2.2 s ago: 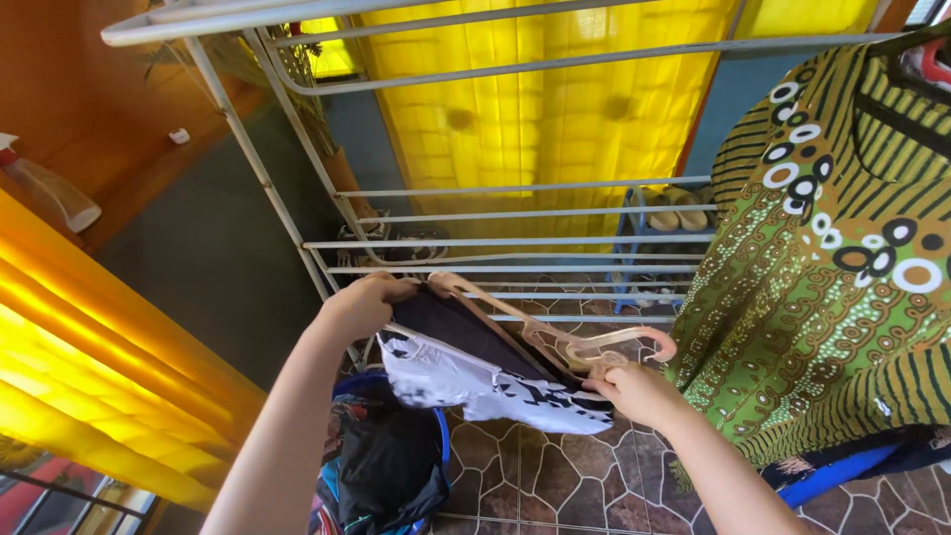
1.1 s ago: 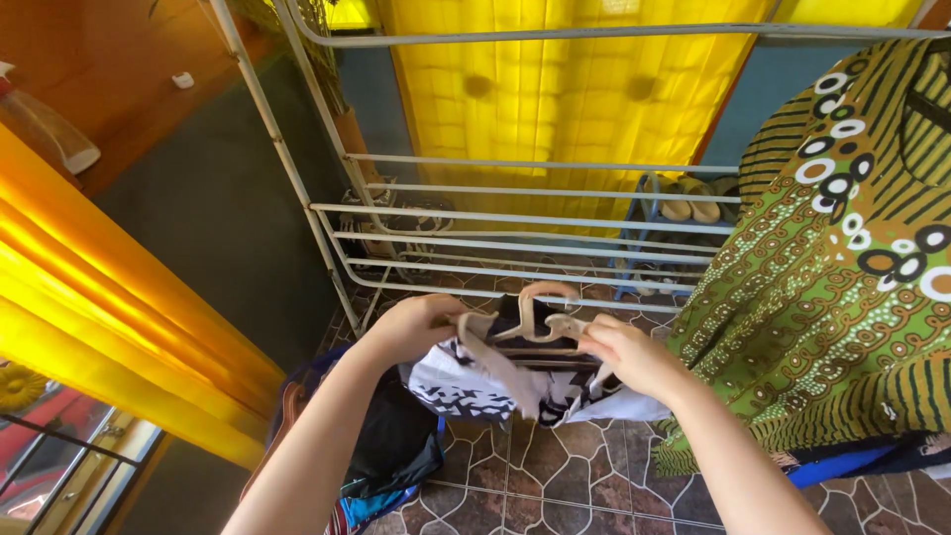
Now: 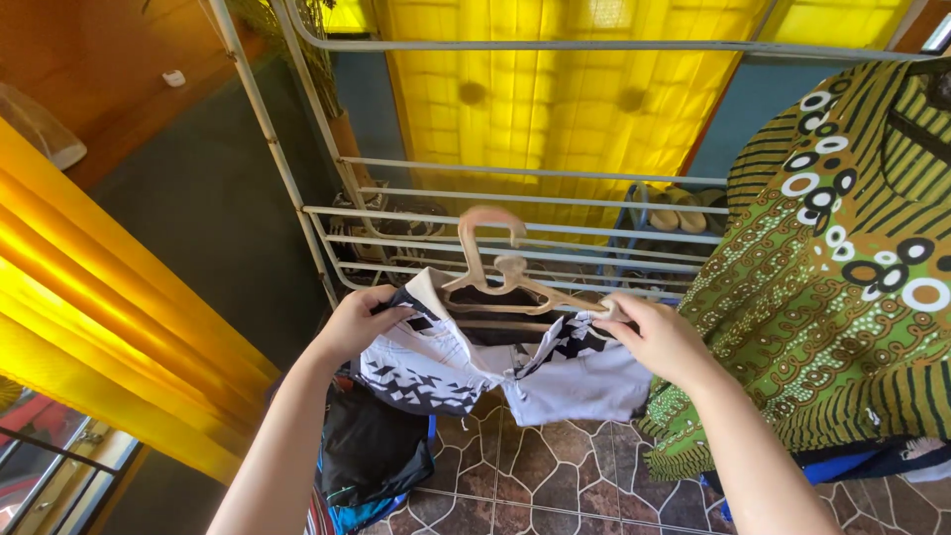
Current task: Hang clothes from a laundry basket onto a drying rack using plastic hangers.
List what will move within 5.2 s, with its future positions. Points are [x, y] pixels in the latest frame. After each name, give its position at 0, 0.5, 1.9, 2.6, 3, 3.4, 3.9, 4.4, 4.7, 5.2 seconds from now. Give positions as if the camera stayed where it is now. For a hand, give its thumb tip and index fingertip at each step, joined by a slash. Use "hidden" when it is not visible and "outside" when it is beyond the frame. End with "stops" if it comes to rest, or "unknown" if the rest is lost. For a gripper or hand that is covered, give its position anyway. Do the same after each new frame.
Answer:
white shorts with black pattern: [502, 369] [500, 332] [515, 341] [626, 343] [706, 333] [859, 289] [882, 254] [900, 264] [913, 249] [846, 241]
beige plastic hanger: [498, 290] [487, 252] [513, 241] [648, 223] [788, 194] outside outside outside outside outside
left hand: [408, 314]/[411, 310] [491, 331]/[493, 335] [430, 269]/[437, 253] [513, 239]/[522, 233] [597, 225]/[576, 171] [617, 261]/[606, 210] [617, 271]/[610, 219] [727, 215]/[721, 153] [751, 212]/[747, 149] [681, 213]/[665, 159]
right hand: [598, 326]/[606, 310] [589, 297]/[591, 284] [650, 286]/[659, 250] [789, 316]/[799, 289] [898, 310]/[925, 292] outside outside outside outside outside

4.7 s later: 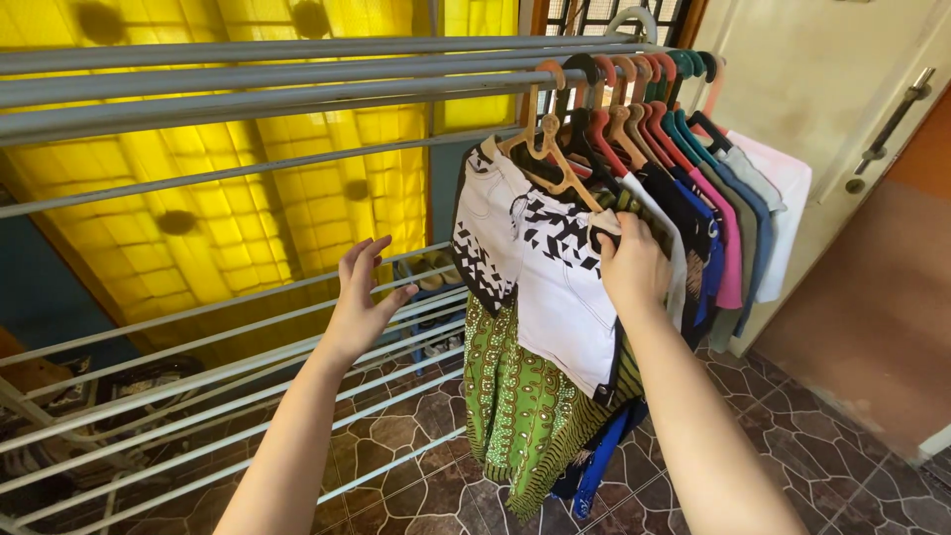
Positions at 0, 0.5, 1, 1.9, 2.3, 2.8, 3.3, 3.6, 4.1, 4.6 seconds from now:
white shorts with black pattern: [542, 267] [540, 296] stops
red plastic hanger: hidden hidden hidden hidden hidden outside outside outside outside [77, 490]
left hand: [415, 292]/[388, 241] [355, 317]/[322, 272] outside outside outside outside outside outside outside outside
right hand: [600, 236]/[618, 219] [531, 271]/[550, 240] [334, 346]/[347, 323] outside outside outside outside outside outside outside

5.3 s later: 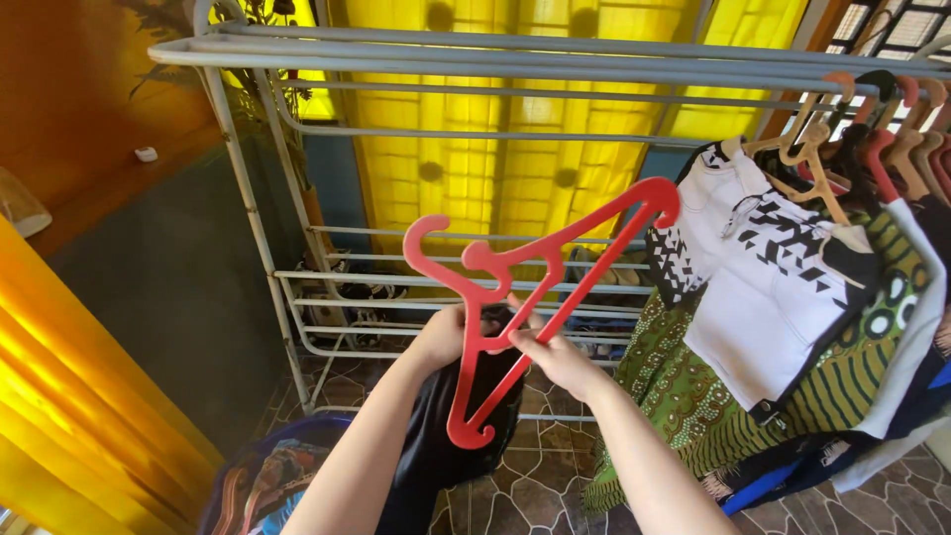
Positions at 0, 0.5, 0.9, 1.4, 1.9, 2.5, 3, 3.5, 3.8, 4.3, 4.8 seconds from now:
black shorts with green trim: [453, 424] [480, 429] [490, 434] [486, 429] [447, 434] [440, 425] [445, 440] [446, 429] [507, 438] [551, 431] [540, 439]
red plastic hanger: [513, 290] [522, 282] [579, 251] [582, 300] [529, 328] [662, 291] [627, 303] [522, 349] [590, 324] [604, 347] [601, 349]
left hand: [492, 328]/[488, 321] [475, 338]/[488, 332] [462, 428]/[451, 423] [491, 316]/[507, 315] [473, 355]/[489, 333] [476, 342]/[470, 328] [474, 377]/[468, 359] [484, 349]/[472, 330] [442, 406]/[447, 378] [450, 375]/[432, 360] [433, 363]/[422, 347]
right hand: [514, 329]/[510, 300] [523, 325]/[510, 330] [572, 297]/[558, 305] [575, 326]/[553, 328] [578, 354]/[568, 332] [622, 332]/[619, 325] [579, 338]/[575, 333] [528, 392]/[526, 377] [606, 360]/[605, 357] [644, 371]/[645, 369] [640, 371]/[640, 368]

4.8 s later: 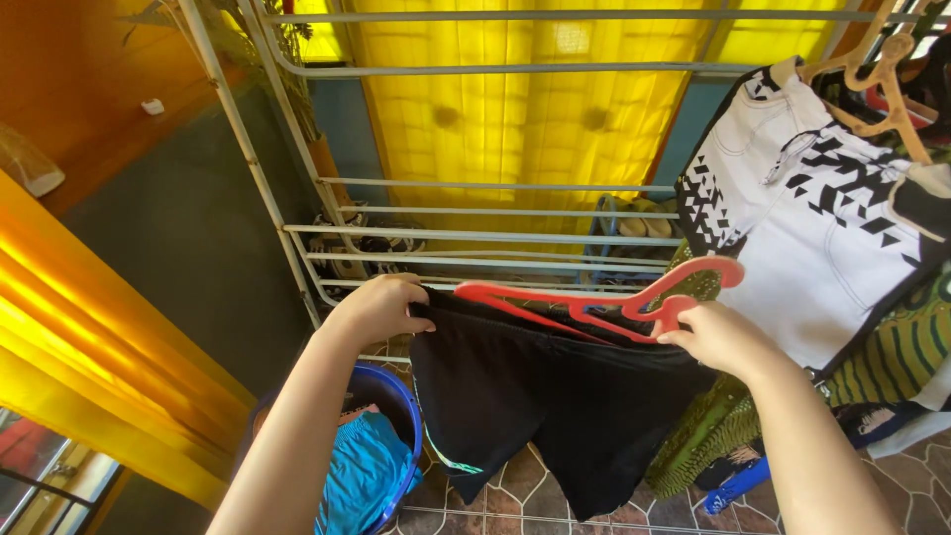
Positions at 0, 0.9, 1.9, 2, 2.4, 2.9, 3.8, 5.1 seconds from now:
black shorts with green trim: [553, 401] [531, 401] [536, 408] [537, 406] [521, 413] [540, 411] [532, 403] [612, 394]
red plastic hanger: [617, 312] [575, 311] [562, 311] [563, 314] [566, 316] [563, 315] [527, 303] [637, 256]
left hand: [431, 331]/[420, 313] [482, 322]/[493, 293] [445, 312]/[446, 292] [445, 316]/[445, 297] [451, 319]/[450, 301] [440, 322]/[456, 285] [464, 318]/[458, 310] [528, 242]/[515, 226]
right hand: [660, 336]/[660, 332] [619, 330]/[623, 328] [610, 331]/[610, 321] [604, 339]/[621, 341] [613, 351]/[610, 350] [625, 345]/[618, 332] [681, 343]/[673, 335] [745, 342]/[765, 327]

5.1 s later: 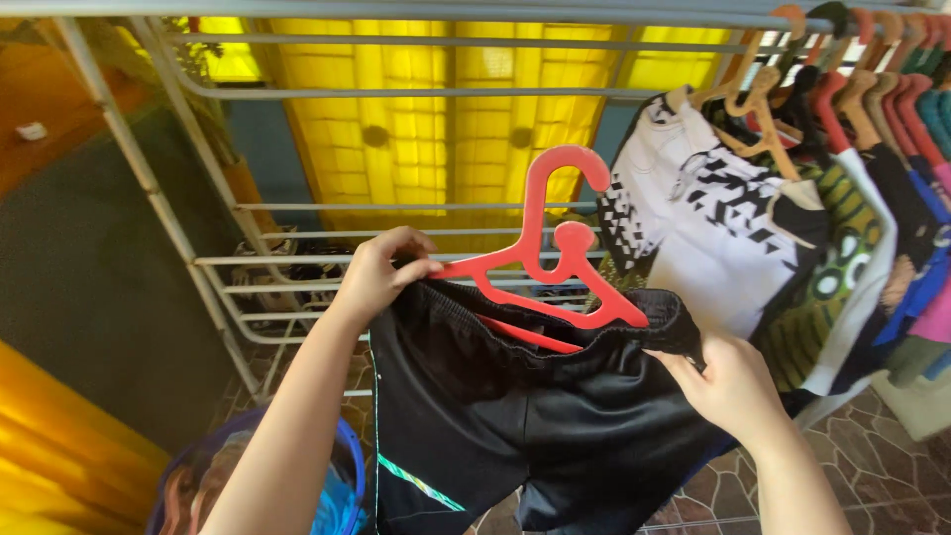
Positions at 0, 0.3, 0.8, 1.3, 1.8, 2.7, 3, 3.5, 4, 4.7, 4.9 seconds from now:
black shorts with green trim: [535, 416] [569, 362] [603, 283] [597, 264] [592, 250] [601, 263] [602, 259] [608, 254] [621, 262] stops
red plastic hanger: [547, 275] [599, 224] [639, 154] [642, 128] [656, 97] [657, 118] [654, 115] [659, 110] [667, 109] stops
left hand: [440, 270]/[427, 254] [455, 217]/[436, 183] [480, 229]/[466, 193] [466, 233]/[460, 200] [471, 237]/[465, 204] [497, 242]/[489, 209] [498, 248]/[490, 217] [496, 252]/[489, 226] [481, 253]/[468, 221] [357, 305]/[320, 266] [230, 361]/[187, 329]
right hand: [652, 350]/[668, 332] [685, 307]/[701, 297] [686, 228]/[706, 226] [675, 199]/[693, 195] [685, 170]/[707, 175] [684, 205]/[730, 195] [698, 219]/[733, 209] [704, 230]/[732, 235] [657, 288]/[693, 266] [556, 288]/[582, 261] [465, 298]/[485, 266]

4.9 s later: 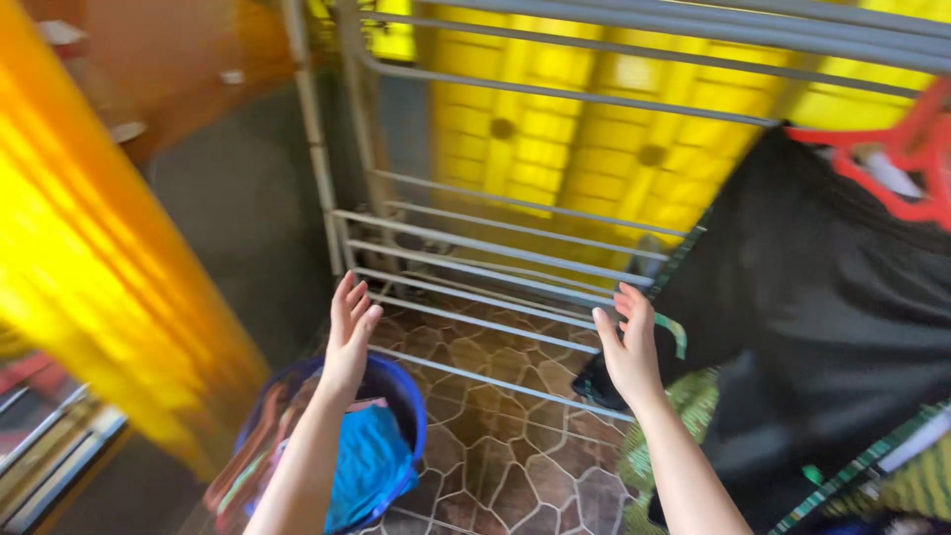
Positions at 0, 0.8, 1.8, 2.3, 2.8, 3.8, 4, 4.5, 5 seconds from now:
blue shorts with dark stripes: [369, 461] [369, 461] [369, 461] [369, 461] [366, 433] [460, 376] [563, 460] outside [724, 529]
pink plastic hanger: hidden hidden hidden [287, 420] [263, 399] [471, 278] [546, 321] [742, 365] outside
left hand: [377, 312]/[349, 274] [158, 370]/[134, 339] [259, 439]/[253, 429] [261, 450]/[257, 454] [234, 433]/[234, 437] [334, 293]/[346, 300] [402, 295]/[417, 304] outside/[646, 519] [652, 387]/[642, 370]
right hand: [596, 312]/[622, 286] [390, 298]/[407, 267] [350, 419]/[349, 408] [352, 439]/[353, 412] [350, 441]/[357, 415] [512, 309]/[549, 267] [598, 356]/[601, 356] [784, 446]/[761, 446] outside/[941, 510]

